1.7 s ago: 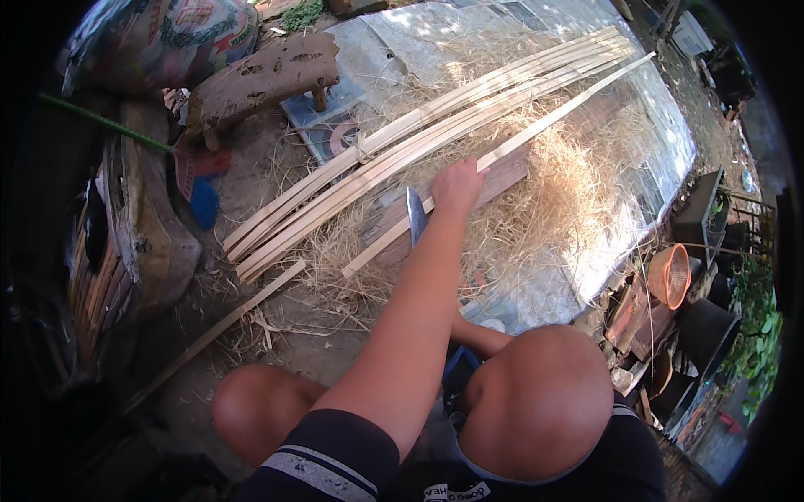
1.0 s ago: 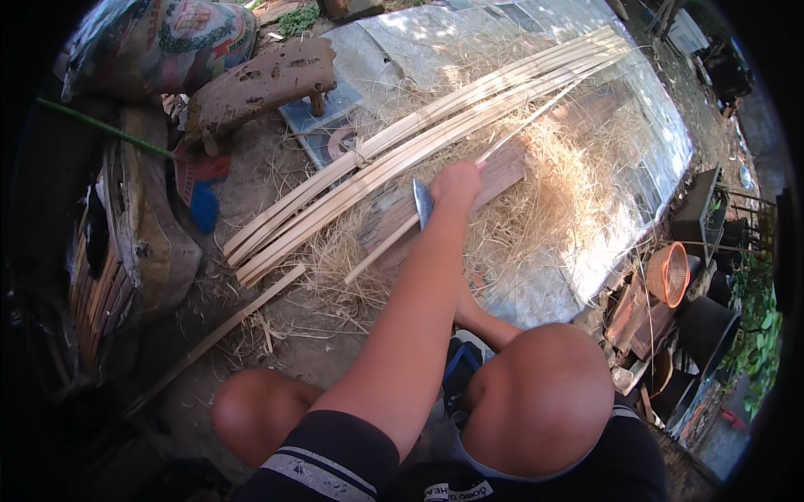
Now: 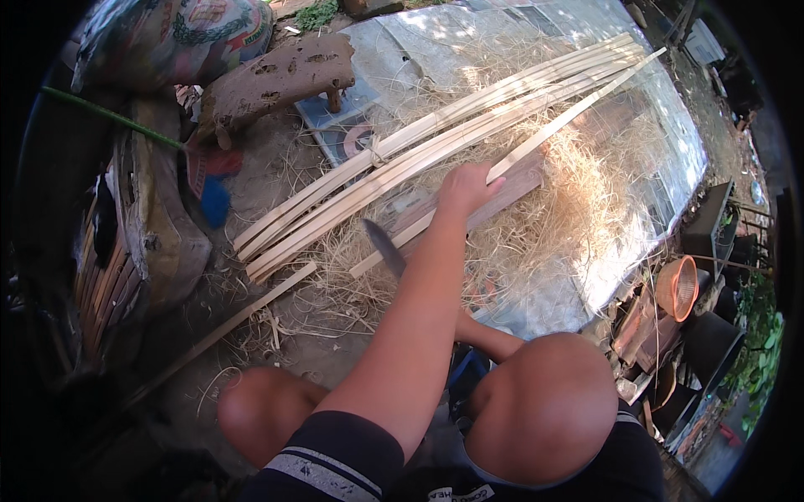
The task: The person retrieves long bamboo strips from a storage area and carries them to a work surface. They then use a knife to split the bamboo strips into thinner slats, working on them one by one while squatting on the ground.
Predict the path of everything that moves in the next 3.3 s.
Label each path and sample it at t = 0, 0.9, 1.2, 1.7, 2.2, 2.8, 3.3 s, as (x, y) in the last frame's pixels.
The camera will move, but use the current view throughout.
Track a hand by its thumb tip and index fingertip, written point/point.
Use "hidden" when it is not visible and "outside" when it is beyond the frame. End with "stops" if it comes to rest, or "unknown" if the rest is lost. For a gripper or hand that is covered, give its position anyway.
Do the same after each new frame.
knife with black handle: (392, 257) (366, 246) (514, 205) (482, 209) (414, 262) (440, 239) (481, 220)
left hand: (499, 180)/(481, 176) (494, 176)/(468, 166) (373, 235)/(353, 235) (343, 294)/(346, 306) (347, 299)/(339, 297) (357, 302)/(354, 314) (348, 299)/(351, 312)
right hand: (410, 342)/(405, 309) (432, 317)/(434, 290) (526, 242)/(542, 233) (484, 250)/(496, 244) (446, 293)/(460, 277) (474, 264)/(488, 255) (480, 263)/(491, 256)

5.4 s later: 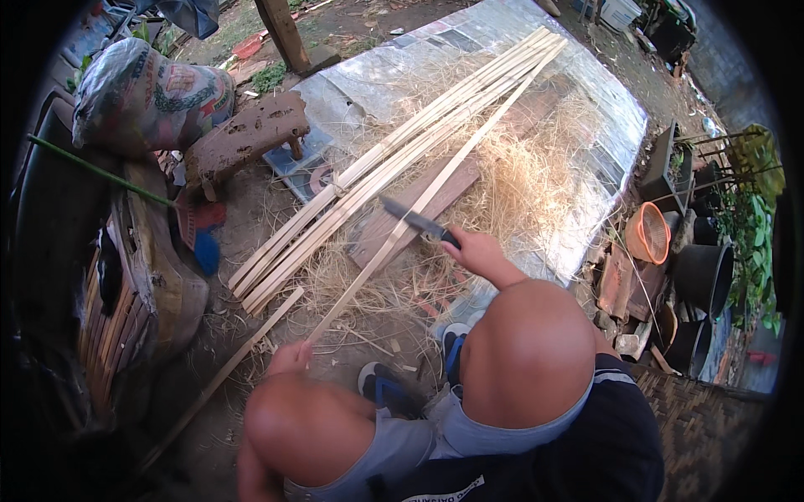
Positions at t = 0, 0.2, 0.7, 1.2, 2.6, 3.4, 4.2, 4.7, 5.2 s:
knife with black handle: (421, 222) (434, 209) (375, 297) (511, 175) (419, 227) (498, 155) (394, 261) (475, 179) (476, 182)
long pale bamboo strip: (426, 197) (428, 197) (426, 200) (427, 205) (425, 206) (397, 210) (412, 211) (407, 220) (409, 225)
left hand: (309, 345)/(308, 357) (311, 344)/(311, 355) (340, 315)/(328, 321) (299, 349)/(292, 355) (329, 327)/(323, 327) (290, 343)/(296, 365) (317, 319)/(318, 341) (307, 334)/(310, 346) (325, 320)/(319, 326)
right hand: (448, 240)/(460, 232) (457, 230)/(469, 221) (421, 293)/(427, 277) (502, 203)/(513, 202) (444, 250)/(450, 236) (500, 188)/(509, 183) (435, 263)/(444, 253) (473, 215)/(485, 212) (477, 213)/(488, 212)

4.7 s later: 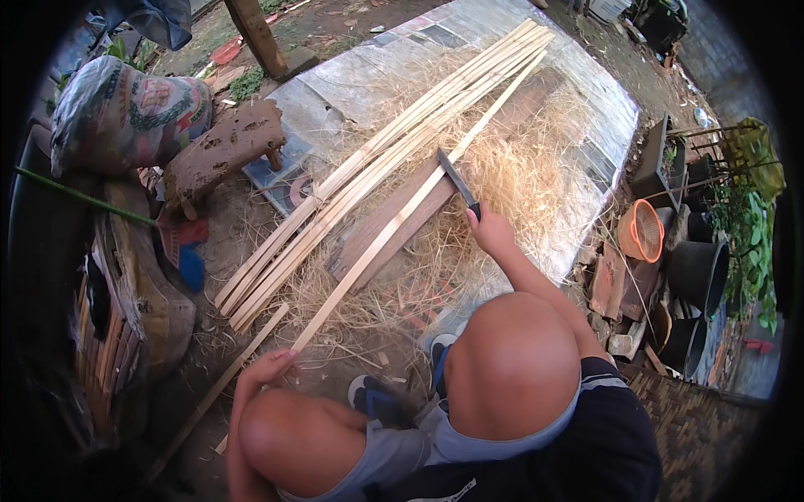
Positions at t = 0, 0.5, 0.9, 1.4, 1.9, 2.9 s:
knife with black handle: (460, 184) (461, 188) (470, 183) (432, 203) (456, 195) (436, 209)
long pale bamboo strip: (391, 228) (393, 234) (385, 246) (376, 246) (378, 255) (369, 250)
left hand: (295, 348)/(299, 359) (312, 334)/(307, 340) (295, 351)/(290, 354) (299, 362)/(299, 375) (301, 356)/(295, 365) (271, 371)/(277, 381)
right hand: (458, 222)/(471, 218) (463, 220)/(475, 217) (475, 214)/(486, 211) (443, 234)/(454, 227) (459, 229)/(471, 223) (439, 248)/(449, 239)

